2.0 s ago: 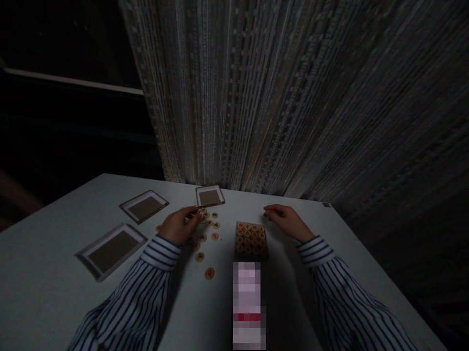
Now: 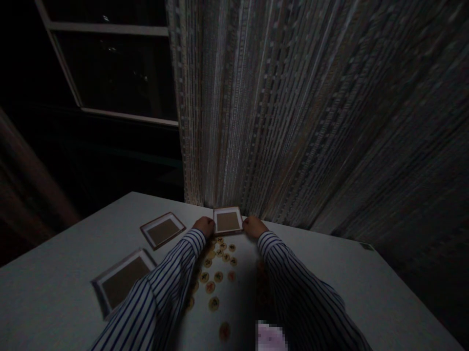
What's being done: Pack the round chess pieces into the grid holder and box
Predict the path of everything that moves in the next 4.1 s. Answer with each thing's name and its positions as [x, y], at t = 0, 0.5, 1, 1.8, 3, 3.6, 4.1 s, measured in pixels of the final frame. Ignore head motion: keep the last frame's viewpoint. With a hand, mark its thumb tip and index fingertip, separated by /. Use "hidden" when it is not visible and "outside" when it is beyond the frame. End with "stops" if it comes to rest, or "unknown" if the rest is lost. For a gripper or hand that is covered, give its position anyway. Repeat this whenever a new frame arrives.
printed Chinese chess box lid: [228, 220] [241, 217] [263, 238] [269, 267] [279, 285] [278, 286] [277, 279]
left hand: [218, 224]/[216, 221] [222, 220]/[226, 217] [244, 243]/[242, 234] [248, 280]/[248, 265] [246, 287]/[256, 276] [242, 287]/[254, 276] [245, 285]/[254, 272]

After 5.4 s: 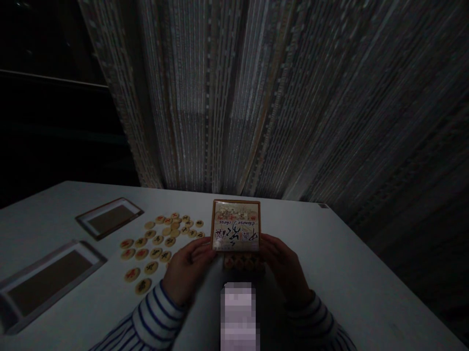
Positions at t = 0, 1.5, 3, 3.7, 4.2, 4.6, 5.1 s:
printed Chinese chess box lid: [236, 226] [232, 245] [234, 227] [235, 239] [232, 240] [241, 229] [237, 226]
left hand: [217, 250]/[214, 240] [202, 239]/[202, 230] [213, 250]/[207, 238] [205, 243]/[203, 231] [201, 239]/[196, 225] [218, 260]/[212, 232] [215, 254]/[214, 233]
right hand: [260, 248]/[258, 236] [260, 249]/[255, 237] [253, 250]/[250, 238] [267, 245]/[266, 229] [262, 246]/[260, 235] [267, 241]/[265, 231] [257, 250]/[258, 229]

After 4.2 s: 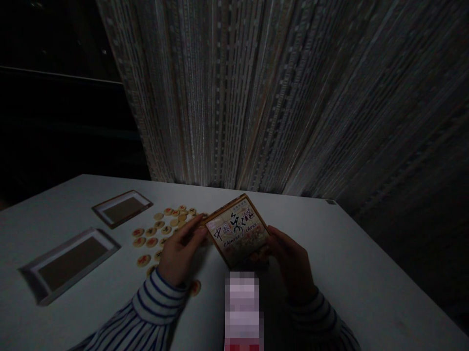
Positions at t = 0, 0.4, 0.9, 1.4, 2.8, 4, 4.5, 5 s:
printed Chinese chess box lid: [238, 231] [247, 221] [243, 218] [252, 214] [252, 226] [249, 235] stops
left hand: [208, 228]/[203, 216] [224, 249]/[218, 224] [221, 244]/[220, 224] [231, 239]/[230, 217] [233, 248]/[235, 228] [231, 254]/[235, 238] [231, 255]/[233, 241] [230, 256]/[233, 242]
right hand: [267, 238]/[265, 228] [272, 233]/[270, 225] [262, 241]/[264, 222] [267, 244]/[271, 220] [270, 253]/[268, 233] [265, 256]/[259, 245] [263, 258]/[258, 246] [263, 260]/[258, 248]

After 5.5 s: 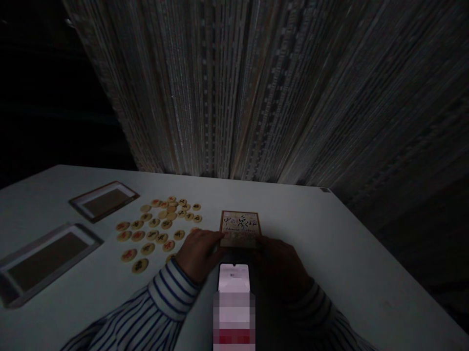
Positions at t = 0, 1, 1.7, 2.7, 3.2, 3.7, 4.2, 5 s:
left hand: [222, 249]/[226, 234] [223, 251]/[227, 238] [231, 247]/[233, 217] [228, 246]/[232, 216] [227, 249]/[230, 218] [228, 246]/[230, 217] [225, 231]/[229, 223] [226, 240]/[228, 228]
right hand: [256, 250]/[251, 239] [254, 253]/[251, 241] [246, 246]/[249, 220] [242, 238]/[238, 218] [240, 238]/[240, 217] [253, 241]/[252, 222] [257, 247]/[252, 228] [255, 238]/[252, 227]

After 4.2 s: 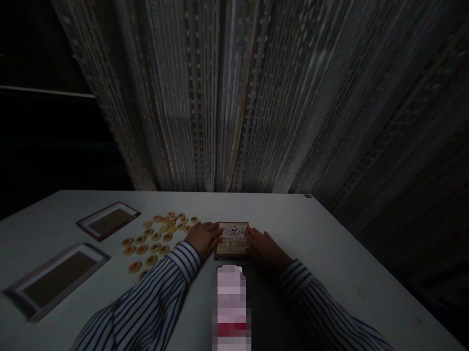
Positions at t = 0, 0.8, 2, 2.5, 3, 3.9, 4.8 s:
printed Chinese chess box lid: [233, 240] [233, 240] [232, 239] [233, 238] [233, 235] [255, 226] [285, 224]
left hand: [219, 238]/[223, 231] [221, 245]/[222, 235] [220, 232]/[221, 235] [226, 232]/[223, 233] [223, 230]/[220, 227] [240, 221]/[241, 222] [269, 216]/[269, 218]
right hand: [248, 250]/[243, 234] [246, 242]/[243, 233] [247, 242]/[242, 240] [248, 242]/[243, 238] [249, 232]/[245, 229] [271, 223]/[269, 221] [300, 220]/[298, 220]

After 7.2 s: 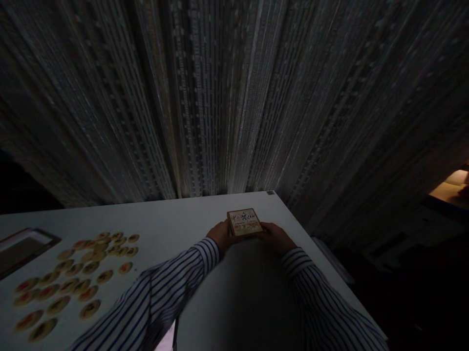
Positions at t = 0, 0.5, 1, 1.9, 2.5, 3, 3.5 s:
right hand: [257, 234]/[253, 226] [256, 234]/[252, 225] [254, 233]/[250, 225] [254, 232]/[251, 223] [246, 230]/[242, 229] [204, 250]/[202, 250] [167, 270]/[168, 267]

